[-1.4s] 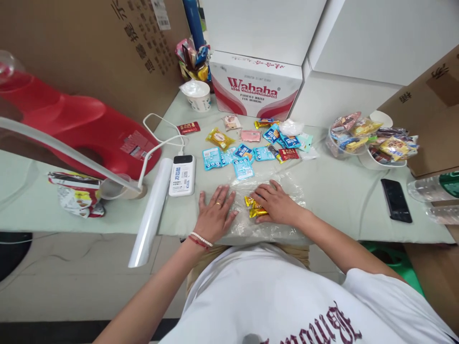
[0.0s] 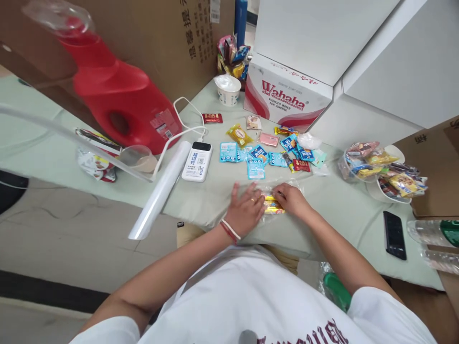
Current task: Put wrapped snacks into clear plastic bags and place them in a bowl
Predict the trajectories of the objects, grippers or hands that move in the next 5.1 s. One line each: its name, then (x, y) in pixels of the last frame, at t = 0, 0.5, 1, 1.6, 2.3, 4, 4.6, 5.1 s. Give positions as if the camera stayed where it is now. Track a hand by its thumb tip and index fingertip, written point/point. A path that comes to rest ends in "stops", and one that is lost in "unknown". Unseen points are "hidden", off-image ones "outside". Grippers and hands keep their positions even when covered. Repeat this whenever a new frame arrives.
clear plastic wrap sheet: (273, 203) (268, 196) (263, 195) (276, 201) (278, 206) (278, 207) (274, 198) (278, 201)
left hand: (264, 208)/(268, 199) (253, 217)/(259, 207) (250, 212)/(260, 204) (267, 202)/(270, 196) (252, 189)/(248, 178) (261, 202)/(245, 190) (266, 202)/(270, 199) (268, 207)/(271, 199)
right hand: (275, 194)/(273, 196) (275, 193)/(273, 196) (277, 194)/(274, 198) (275, 178)/(276, 173) (266, 221)/(261, 220) (311, 202)/(304, 190) (277, 213)/(267, 205) (289, 204)/(288, 205)

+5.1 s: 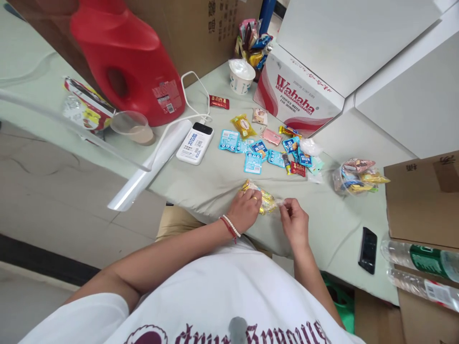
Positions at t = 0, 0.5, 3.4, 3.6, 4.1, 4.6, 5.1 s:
bunch of yellow snack bars: (261, 197) (251, 188) (355, 175) (357, 176) (363, 171) (381, 183) (381, 185)
clear plastic wrap sheet: (268, 200) (254, 187) (356, 176) (358, 177) (364, 172) (382, 184) (382, 186)
clear bowl of snacks: (356, 178) (356, 178) (349, 167) (348, 168) (352, 167) (371, 181) (371, 181)
left hand: (258, 204)/(262, 197) (243, 197)/(251, 196) (336, 172)/(337, 167) (326, 172)/(330, 168) (243, 174)/(244, 172) (206, 184)/(208, 182) (231, 140)/(226, 130)
right hand: (279, 205)/(277, 205) (252, 204)/(250, 191) (358, 178)/(357, 184) (363, 181)/(362, 184) (337, 178)/(343, 169) (357, 192)/(362, 184) (330, 188)/(333, 182)

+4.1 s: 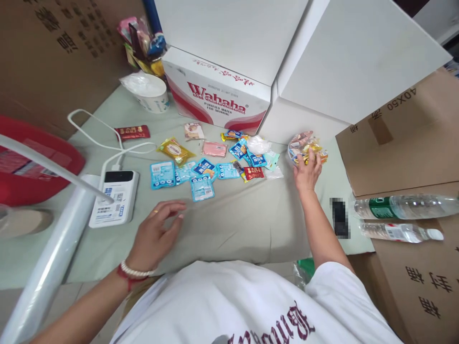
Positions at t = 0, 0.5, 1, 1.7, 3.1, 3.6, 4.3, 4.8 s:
bunch of yellow snack bars: (313, 154) (332, 157) (332, 161) stops
clear plastic wrap sheet: (313, 155) (333, 158) (333, 162) stops
clear bowl of snacks: (304, 151) (325, 157) stops
white paper cup: (152, 95) (152, 95) (152, 95) (152, 95) (152, 95) (156, 127) (212, 203) (215, 201)
crumpled whitish plastic bag: (141, 84) (141, 84) (141, 84) (141, 84) (141, 84) (144, 123) (213, 209) (222, 219)
red snack packet: (132, 133) (132, 133) (132, 133) (125, 132) hidden (208, 136) stops
light blue snack packets: (172, 173) (172, 173) (174, 175) (232, 152) stops
left hand: (184, 215)/(187, 210) (144, 245)/(148, 239) (161, 177)/(153, 166) (164, 123)/(154, 119) (146, 244)/(155, 237) (139, 244)/(143, 237) (211, 206)/(202, 191) (217, 202)/(206, 188)
right hand: (295, 166)/(297, 156) (317, 171)/(320, 162) (289, 182)/(290, 174) (276, 190)/(274, 185) (166, 107)/(174, 113) (168, 140)/(165, 143) (215, 213)/(205, 204) (230, 223)/(221, 207)

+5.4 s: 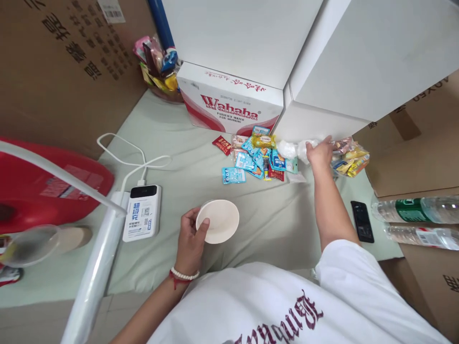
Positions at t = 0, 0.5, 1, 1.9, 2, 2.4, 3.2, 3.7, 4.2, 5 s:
white paper cup: (217, 221) (218, 225) (222, 227) (274, 207) (308, 196) (397, 132) hidden hidden hidden hidden
small whitish plastic wad: (287, 149) (302, 150) (301, 154) (298, 161) stops
pink plastic bowl: (161, 84) (161, 84) (161, 84) (161, 84) (161, 84) (161, 84) (162, 80) (159, 108) (188, 169) (254, 150)
heap of assorted wrapped snacks: (158, 64) (158, 64) (158, 64) (158, 64) (158, 64) (158, 64) (156, 61) (153, 92) (189, 153) (208, 151)
left hand: (208, 216)/(200, 210) (209, 220)/(201, 212) (214, 220)/(206, 213) (244, 218)/(242, 209) (241, 219)/(241, 211) (207, 232)/(203, 229) (178, 101)/(176, 90) (175, 124)/(170, 120) (192, 192)/(187, 198) (228, 164)/(226, 167)
right hand: (305, 144)/(321, 137) (305, 146)/(303, 146) (311, 160)/(311, 152) (288, 232)/(279, 230) (316, 221)/(308, 218) (394, 140)/(397, 137) (290, 231)/(288, 224) (291, 228)/(289, 223) stops

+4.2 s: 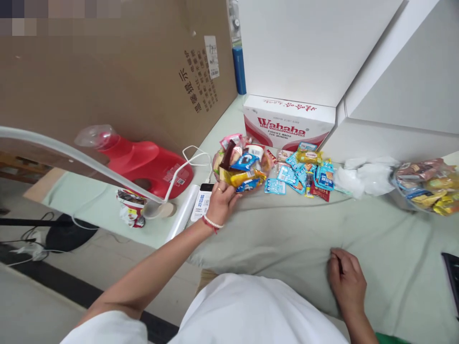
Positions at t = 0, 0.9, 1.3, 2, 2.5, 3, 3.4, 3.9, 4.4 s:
pink plastic bowl: (240, 174) (298, 164) (313, 179) (414, 243) (423, 230) (451, 214) (437, 209) (416, 217) (416, 217)
heap of assorted wrapped snacks: (242, 161) (256, 162) (273, 166) stops
left hand: (240, 193)/(236, 198) (272, 174)/(270, 177) (290, 196)/(286, 197) (341, 247)/(353, 244) (329, 238)/(338, 230) (329, 239)/(336, 229) (328, 229)/(332, 216) (311, 264)/(315, 264) (227, 266)/(235, 263)
right hand: (334, 258)/(331, 250) (335, 255)/(331, 250) (363, 247)/(349, 222) (413, 279)/(417, 278) (401, 255)/(403, 253) (428, 233)/(431, 230) (418, 232)/(423, 229) (376, 206)/(368, 200) (363, 194)/(360, 189)

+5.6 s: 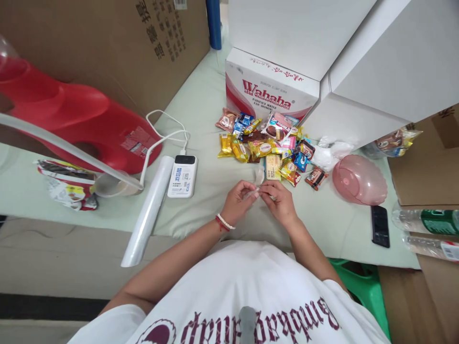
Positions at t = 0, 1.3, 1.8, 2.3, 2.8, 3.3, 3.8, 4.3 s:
clear plastic wrap sheet: (258, 182) (259, 195) (248, 189) (251, 217) (250, 213) (251, 210) (249, 209) (263, 215)
left hand: (257, 189)/(253, 189) (258, 205)/(254, 203) (256, 206)/(252, 208) (232, 191)/(230, 199) (248, 211)/(242, 214) (237, 204)/(233, 211) (225, 213)/(220, 202) (240, 226)/(239, 202)
right hand: (261, 193)/(256, 193) (280, 208)/(279, 206) (255, 209)/(258, 202) (272, 205)/(273, 209) (281, 200)/(282, 202) (272, 211)/(273, 209) (284, 225)/(286, 227) (313, 227)/(306, 228)

